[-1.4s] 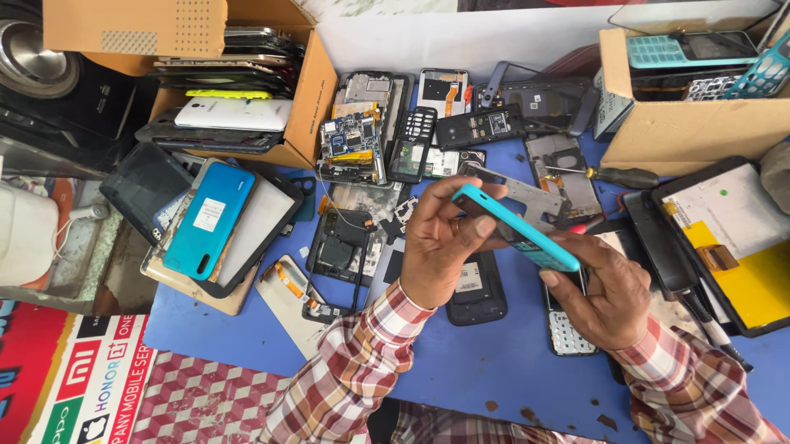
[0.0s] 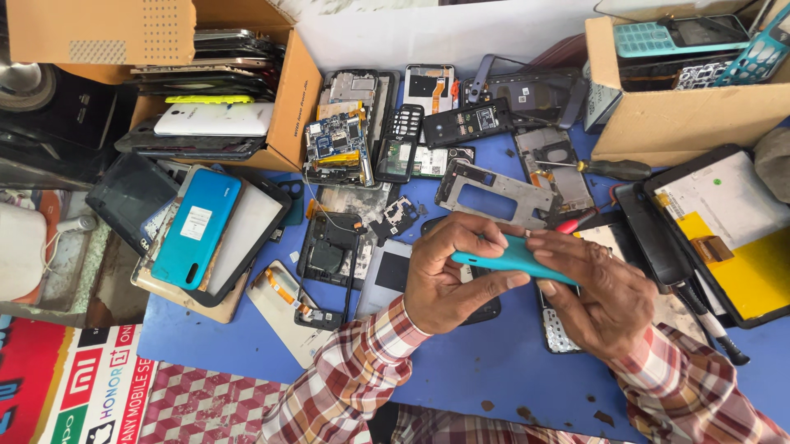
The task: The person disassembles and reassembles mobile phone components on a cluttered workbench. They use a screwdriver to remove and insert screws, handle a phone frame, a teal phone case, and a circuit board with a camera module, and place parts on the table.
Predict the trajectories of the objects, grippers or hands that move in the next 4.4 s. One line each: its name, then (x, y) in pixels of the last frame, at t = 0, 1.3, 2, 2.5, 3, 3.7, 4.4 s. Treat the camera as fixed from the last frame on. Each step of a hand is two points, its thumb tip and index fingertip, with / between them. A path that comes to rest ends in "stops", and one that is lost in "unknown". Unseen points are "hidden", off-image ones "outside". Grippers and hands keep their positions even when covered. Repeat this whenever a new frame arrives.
teal keypad phone: (516, 259) (521, 253) (535, 271) (532, 266) (527, 263) (517, 253) (532, 239)
left hand: (521, 280)/(495, 256) (512, 264)/(495, 233) (524, 292)/(516, 262) (522, 284)/(512, 253) (514, 280)/(506, 250) (519, 273)/(523, 242) (509, 268)/(515, 212)
right hand: (537, 274)/(545, 251) (594, 225)/(531, 230) (541, 284)/(549, 250) (534, 282)/(552, 253) (540, 282)/(559, 257) (534, 276)/(550, 256) (519, 276)/(556, 206)

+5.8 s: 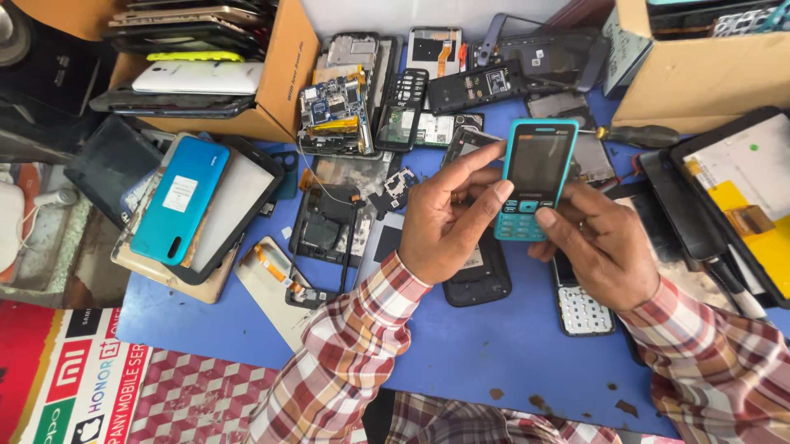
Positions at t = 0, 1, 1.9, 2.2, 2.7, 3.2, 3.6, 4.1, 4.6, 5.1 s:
teal keypad phone: (535, 180) (534, 166) (282, 218) (278, 222) (283, 218) stops
black smartphone without back cover: (479, 269) (479, 269) (479, 269) (479, 269) (479, 269) (479, 269) (479, 269) (453, 274) (451, 252) (469, 229)
left hand: (507, 190)/(505, 139) (504, 212)/(486, 144) (246, 254)/(226, 218) (255, 284)/(240, 264) (401, 356)/(358, 310) (356, 310)/(338, 293) (425, 241)/(404, 207) (454, 267)/(420, 218) (441, 253)/(423, 193) (431, 242)/(442, 199)
right hand: (546, 215)/(530, 191) (544, 216)/(528, 189) (488, 245)/(489, 211) (497, 249)/(498, 221) (491, 259)/(489, 235) (471, 341)/(461, 311) (474, 337)/(476, 300) (487, 341)/(478, 278) (486, 299)/(493, 253) (505, 265)/(520, 213)

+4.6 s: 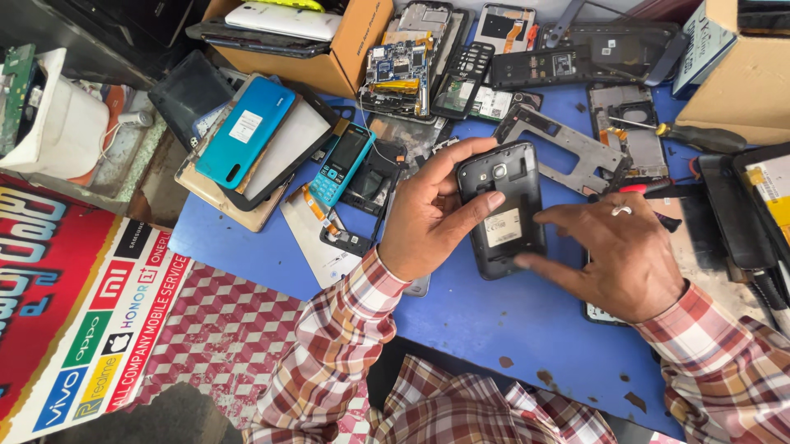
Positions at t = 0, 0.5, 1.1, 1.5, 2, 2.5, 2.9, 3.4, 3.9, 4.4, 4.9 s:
black smartphone without back cover: (504, 210) (522, 189) (521, 191) (519, 189) (483, 183) (456, 178) (503, 180) (509, 158) (509, 159) (505, 159) (512, 151)
left hand: (501, 196)/(495, 136) (493, 183)/(511, 148) (496, 190)/(510, 140) (500, 182)/(504, 135) (462, 166)/(517, 146) (417, 156)/(508, 149) (512, 194)/(482, 118) (488, 181)/(466, 119) (475, 173)/(468, 120) (475, 173)/(464, 120) (500, 199)/(471, 114)
right hand: (530, 261)/(546, 217) (555, 232)/(582, 183) (555, 232)/(574, 176) (555, 231)/(573, 179) (512, 290)/(520, 231) (505, 287)/(502, 263) (513, 267)/(527, 234) (534, 238)/(526, 214) (545, 232)/(523, 212) (557, 230)/(526, 205) (564, 224)/(537, 187)

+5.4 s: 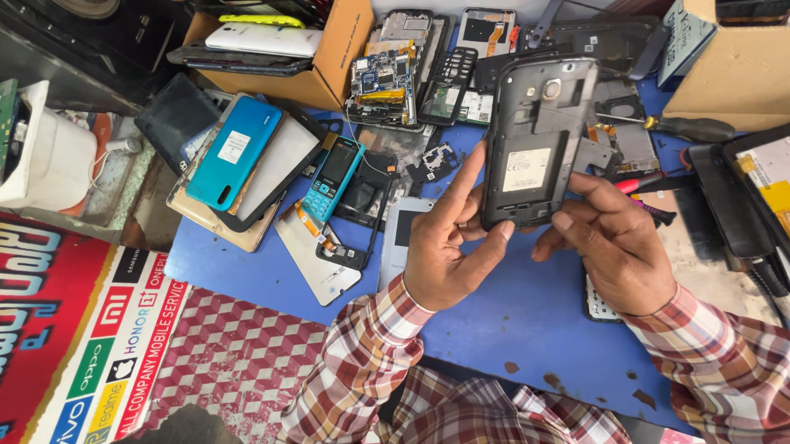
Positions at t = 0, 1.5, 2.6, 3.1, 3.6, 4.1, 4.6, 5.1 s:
black smartphone without back cover: (537, 143) (532, 140) (500, 212) (495, 248) (502, 255) stops
metal phone mid-frame: (592, 150) (592, 150) (592, 150) (527, 162) (524, 164) (496, 174) (510, 223) (510, 223)
black keypad phone: (494, 70) (494, 70) (494, 70) (494, 70) (494, 70) (494, 70) (540, 59) (548, 81)
phone body with exposed circuit board: (474, 107) (474, 107) (474, 107) (474, 107) (474, 107) (474, 107) (516, 100) (545, 108)
red-handled screwdriver: (627, 185) (627, 185) (627, 185) (603, 194) (603, 203) (616, 178) (613, 180) (632, 179)
left hand: (505, 229)/(474, 146) (498, 211)/(472, 141) (483, 249)/(473, 187) (477, 258)/(453, 204) (528, 197)/(509, 140) (510, 209)/(502, 200) (502, 116)/(508, 83) (530, 122)/(514, 67)
right hand: (565, 222)/(553, 178) (575, 211)/(538, 180) (673, 151)/(672, 132) (578, 219)/(595, 175) (579, 219)/(584, 192) (604, 179)/(625, 161) stops

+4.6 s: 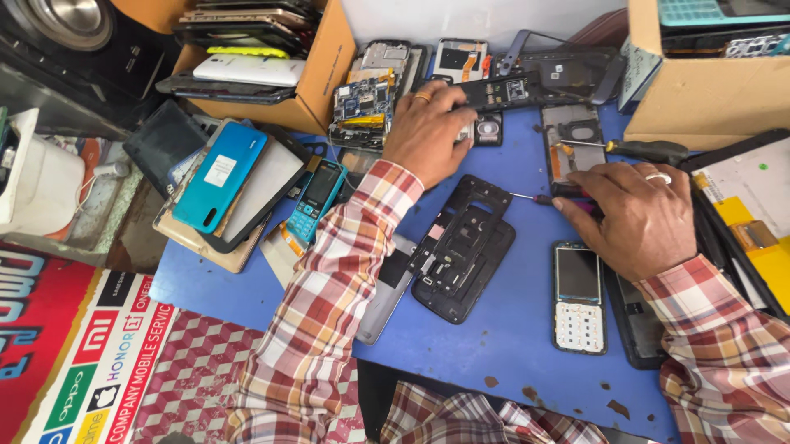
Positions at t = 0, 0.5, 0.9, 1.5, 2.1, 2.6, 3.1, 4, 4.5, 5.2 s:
black keypad phone: (496, 94) (508, 112) (522, 83) (482, 110) (493, 112) (486, 184) (497, 204) stops
phone body with exposed circuit board: (479, 130) (505, 138) (536, 147) (569, 164) (580, 167) (618, 173) (581, 167) (549, 152) (541, 155) (535, 150)
red-handled screwdriver: (562, 201) (569, 200) (618, 169) stops
left hand: (469, 144)/(472, 114) (495, 149)/(478, 100) (534, 136)/(523, 116) (471, 127)/(501, 138) (464, 118)/(497, 125) (472, 215)/(493, 161) (540, 218)/(548, 117) (545, 178)/(537, 167) (539, 173)/(538, 156) (513, 149)/(530, 118)
right hand: (561, 206)/(576, 181) (562, 202)/(579, 179) (542, 219)/(572, 150) (567, 197)/(554, 167) (572, 202)/(565, 164) (604, 188)/(581, 184) (557, 220)/(561, 186) (542, 238)/(548, 189) (539, 243)/(542, 190) (563, 222)/(551, 177)

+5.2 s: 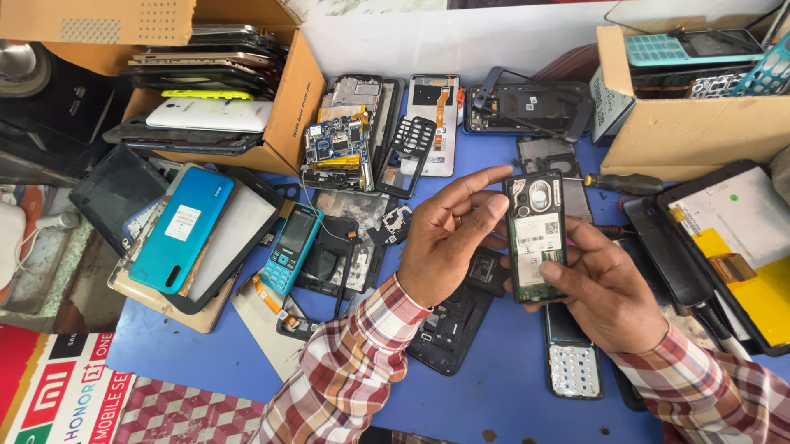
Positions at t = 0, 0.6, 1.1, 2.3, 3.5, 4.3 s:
phone body with exposed circuit board: (537, 237) (539, 235) (536, 236) (520, 203) (523, 218) (522, 220)
left hand: (500, 207)/(512, 171) (520, 227)/(515, 170) (521, 230)/(514, 180) (515, 235)/(474, 135) (508, 218)/(494, 166) (486, 206)/(495, 172)
right hand: (549, 269)/(534, 222) (567, 251)/(539, 221) (556, 259)/(537, 223) (564, 252)/(537, 220) (545, 257)/(530, 237) (550, 254)/(535, 228)

